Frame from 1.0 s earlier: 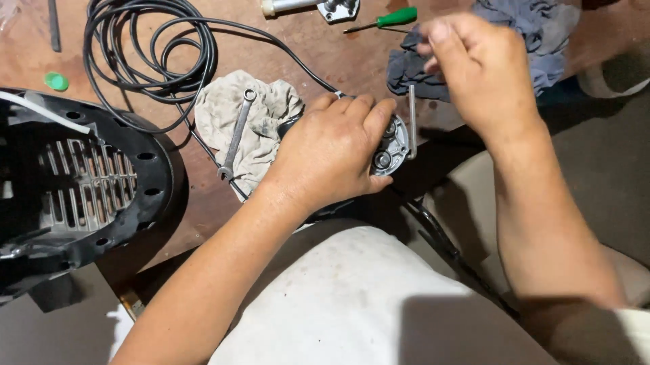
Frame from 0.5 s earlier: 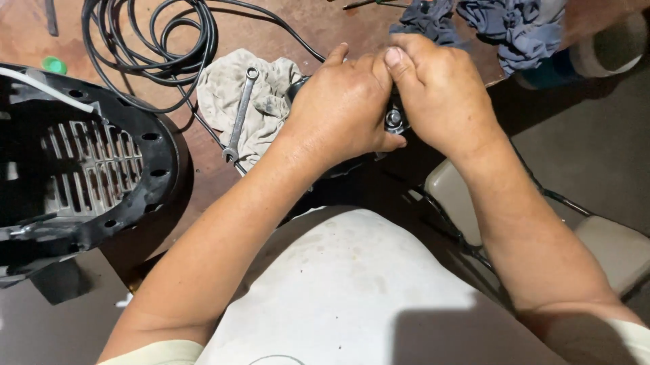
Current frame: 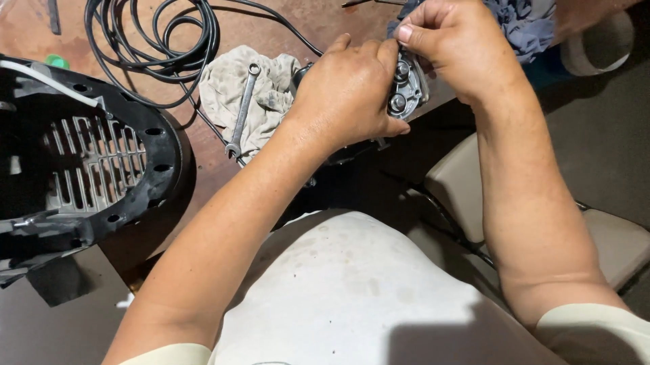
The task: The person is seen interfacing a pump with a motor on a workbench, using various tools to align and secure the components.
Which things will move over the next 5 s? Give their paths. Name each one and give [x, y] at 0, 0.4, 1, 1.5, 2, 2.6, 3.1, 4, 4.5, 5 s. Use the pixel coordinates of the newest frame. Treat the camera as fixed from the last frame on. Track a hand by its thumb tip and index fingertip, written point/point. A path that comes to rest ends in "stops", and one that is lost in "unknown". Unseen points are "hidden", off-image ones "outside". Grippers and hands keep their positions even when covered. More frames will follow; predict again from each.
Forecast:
silver L-shaped hex key: [420, 77] [422, 81] [422, 58] [467, 90] [427, 97] [449, 90] [443, 85] [433, 76] [423, 54] [402, 44]
black motor with silver pump housing: [372, 103] [373, 106] [374, 94] [386, 105] [369, 99] [368, 95] [367, 94] [364, 98] [373, 94] [367, 100]
left hand: [404, 132]/[390, 52] [405, 131]/[391, 45] [432, 108]/[411, 37] [467, 87]/[433, 54] [412, 67]/[398, 50] [423, 61]/[408, 28] [428, 60]/[409, 41] [402, 119]/[396, 51] [405, 136]/[380, 27] [394, 135]/[369, 48]
right hand: [398, 32]/[400, 41] [395, 32]/[393, 40] [422, 2]/[431, 14] [474, 103]/[451, 80] [431, 96]/[441, 100] [441, 91]/[452, 98] [425, 100]/[419, 80] [420, 24]/[384, 7] [427, 43]/[415, 17] [403, 51]/[390, 29]

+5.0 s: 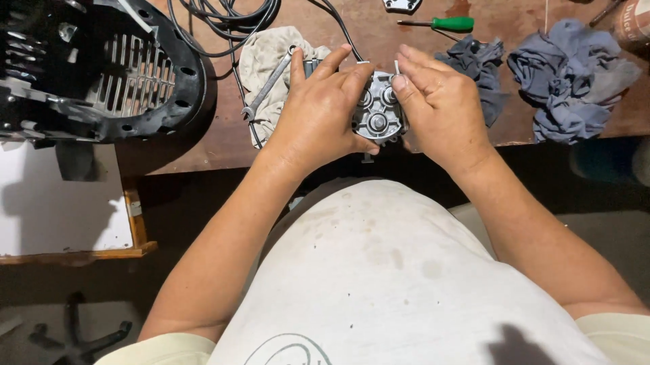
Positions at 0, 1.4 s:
silver L-shaped hex key: [398, 77] [447, 118]
left hand: [372, 157]/[371, 70] [399, 88]/[399, 65]
right hand: [397, 83]/[396, 60] [453, 123]/[440, 115]

